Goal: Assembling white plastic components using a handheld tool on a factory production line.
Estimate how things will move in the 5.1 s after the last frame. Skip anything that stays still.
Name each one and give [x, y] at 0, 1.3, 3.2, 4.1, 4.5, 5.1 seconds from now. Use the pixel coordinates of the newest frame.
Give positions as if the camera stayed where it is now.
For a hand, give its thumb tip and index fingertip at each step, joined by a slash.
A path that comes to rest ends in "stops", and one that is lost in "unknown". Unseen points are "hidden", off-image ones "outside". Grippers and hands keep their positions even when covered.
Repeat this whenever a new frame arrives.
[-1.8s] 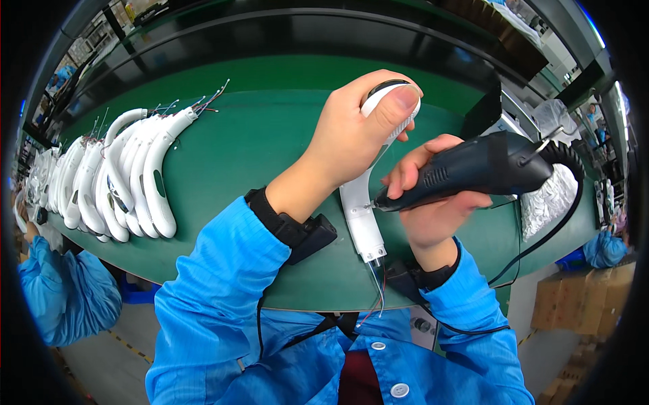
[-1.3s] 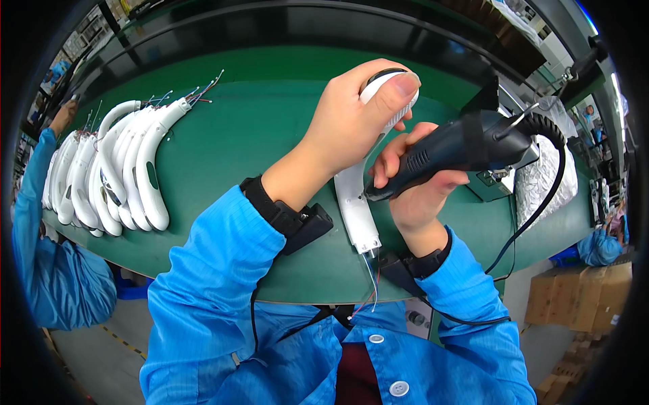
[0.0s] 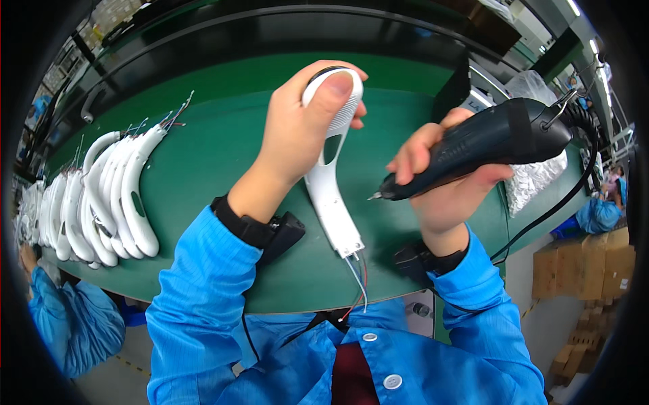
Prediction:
black electric screwdriver: [477, 144] [488, 145] [519, 163] hidden hidden hidden
curved white plastic part with wires: [323, 174] [315, 40] [396, 32] stops
curved white plastic part with wires: [88, 103] [88, 103] [245, 199] [40, 216] hidden hidden
left hand: [343, 68]/[358, 79] [295, 41]/[279, 30] [136, 175]/[154, 195] [44, 258]/[49, 257] unknown
right hand: [519, 178]/[440, 115] [515, 174]/[467, 127] [524, 179]/[517, 145] [268, 209]/[274, 212] [268, 234]/[274, 229] [285, 231]/[287, 222]

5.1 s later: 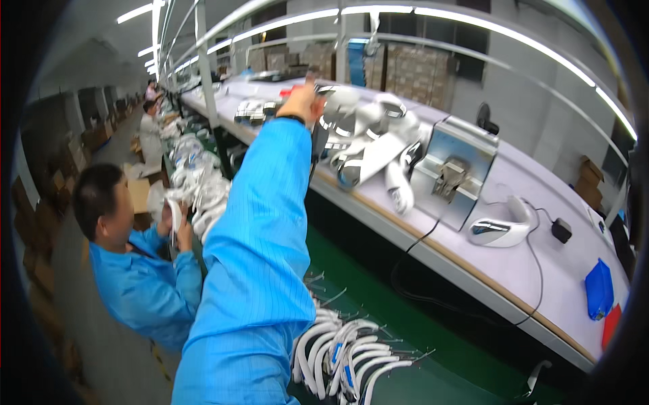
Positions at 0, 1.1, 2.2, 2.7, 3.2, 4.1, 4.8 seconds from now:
left hand: [309, 73]/[319, 93] outside/[197, 399] outside outside outside outside outside

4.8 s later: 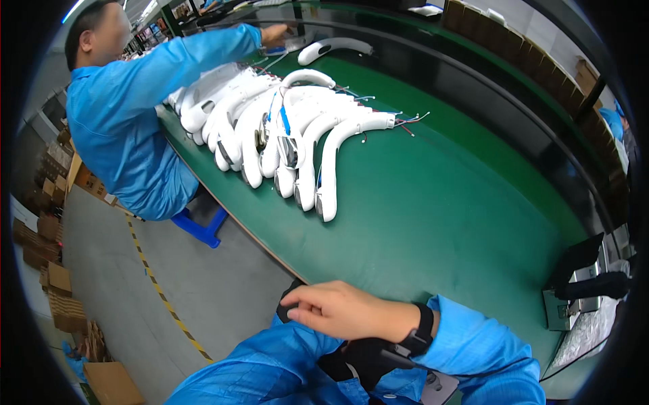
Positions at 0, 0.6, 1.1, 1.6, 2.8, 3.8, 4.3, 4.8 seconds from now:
black electric screwdriver: [595, 287] [595, 287] [595, 287] [595, 287] [605, 300] [598, 317] [586, 325] [590, 319]
curved white plastic part with wires: [333, 45] [333, 45] [333, 45] [415, 60] [548, 302] [550, 311] hidden hidden
left hand: [378, 357]/[383, 353] [340, 336]/[348, 330] [361, 80]/[361, 80] [367, 29]/[382, 42] [577, 241]/[571, 230] [597, 300]/[600, 288] unknown
right hand: [296, 312]/[289, 299] [311, 303]/[302, 299] [317, 261]/[317, 254] [303, 267]/[308, 261] [606, 304]/[597, 276] unknown

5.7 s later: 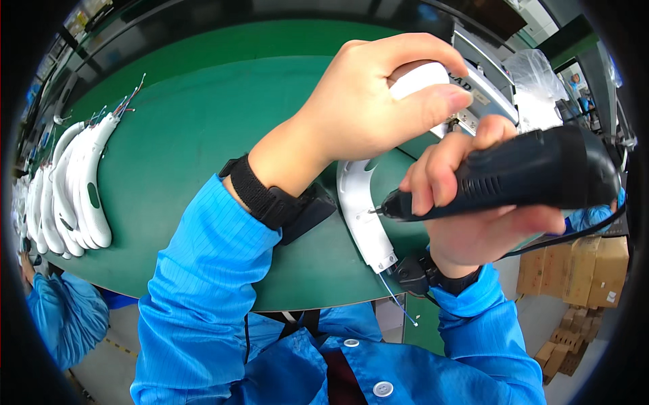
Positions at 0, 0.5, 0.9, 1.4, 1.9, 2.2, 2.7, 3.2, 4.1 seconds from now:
black electric screwdriver: [507, 174] [467, 189] [503, 187] [475, 167] [440, 161] [432, 155] [458, 96] [489, 90] [553, 147]
curved white plastic part with wires: [355, 192] [360, 194] [356, 182] [263, 3] [312, 10] stops
curved white plastic part with wires: hidden hidden hidden [49, 93] [77, 70] [80, 74] [150, 82] [264, 222] [303, 179]
left hand: [453, 102]/[458, 73] [461, 106]/[451, 84] [408, 81]/[394, 64] [264, 53]/[261, 27] [92, 93]/[93, 84] [88, 101]/[87, 96] [52, 105]/[73, 101] [307, 356]/[333, 334] [343, 90]/[342, 51]
right hand: [574, 236]/[482, 127] [525, 268]/[434, 157] [564, 254]/[498, 119] [516, 218]/[451, 133] [407, 182]/[371, 155] [398, 171]/[363, 151] [411, 146]/[380, 117] [449, 131]/[413, 105] [587, 163]/[538, 109]

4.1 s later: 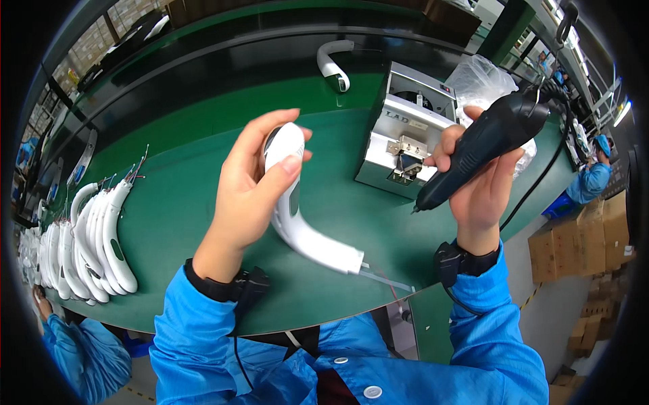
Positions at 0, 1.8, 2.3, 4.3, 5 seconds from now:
black electric screwdriver: [485, 147] [391, 148] [506, 121] [386, 181] [389, 160]
curved white plastic part with wires: [289, 221] [339, 218] [323, 211] [303, 74] [303, 74]
curved white plastic part with wires: [84, 159] [84, 159] [84, 159] [84, 159] [150, 116]
left hand: [299, 158]/[298, 124] [358, 119]/[351, 111] [354, 124]/[345, 110] [184, 101]/[178, 99] [104, 104]/[108, 120]
right hand: [525, 147]/[462, 120] [433, 173]/[356, 139] [555, 156]/[480, 93] [409, 203]/[368, 161] [408, 175]/[361, 143]

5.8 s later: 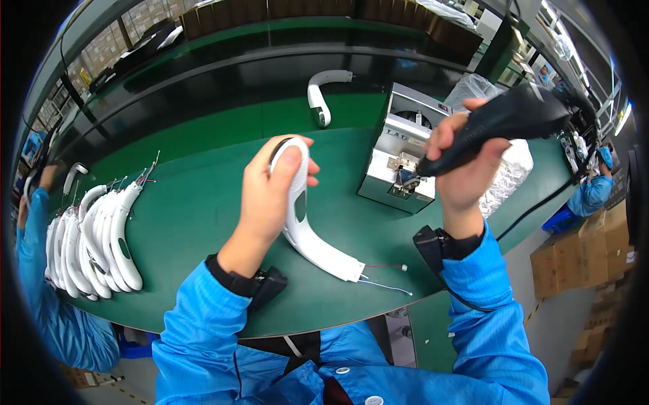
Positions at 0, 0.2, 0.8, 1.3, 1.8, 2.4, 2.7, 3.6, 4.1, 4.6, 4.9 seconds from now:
black electric screwdriver: [494, 127] [433, 103] [396, 169] [385, 167] [384, 169] [387, 172] [388, 174] [391, 192] [388, 194] [386, 189] [388, 186]
curved white plastic part with wires: [300, 231] [309, 227] [315, 235] [317, 242] [316, 242] [316, 242] [317, 243] [317, 240] [314, 235] [317, 243] [319, 243]
left hand: [290, 146]/[305, 145] [314, 141]/[324, 142] [323, 145]/[331, 145] [322, 170]/[340, 158] [319, 175]/[337, 158] [319, 174]/[336, 158] [316, 170]/[336, 157] [316, 165]/[335, 157] [312, 157]/[325, 149] [319, 167]/[336, 156] [320, 171]/[337, 156]
right hand: [505, 146]/[458, 101] [438, 109]/[408, 104] [428, 190]/[360, 153] [414, 186]/[353, 160] [405, 190]/[349, 163] [408, 198]/[350, 163] [407, 202]/[348, 164] [409, 233]/[338, 180] [390, 228]/[342, 179] [410, 222]/[341, 174] [408, 223]/[341, 173]

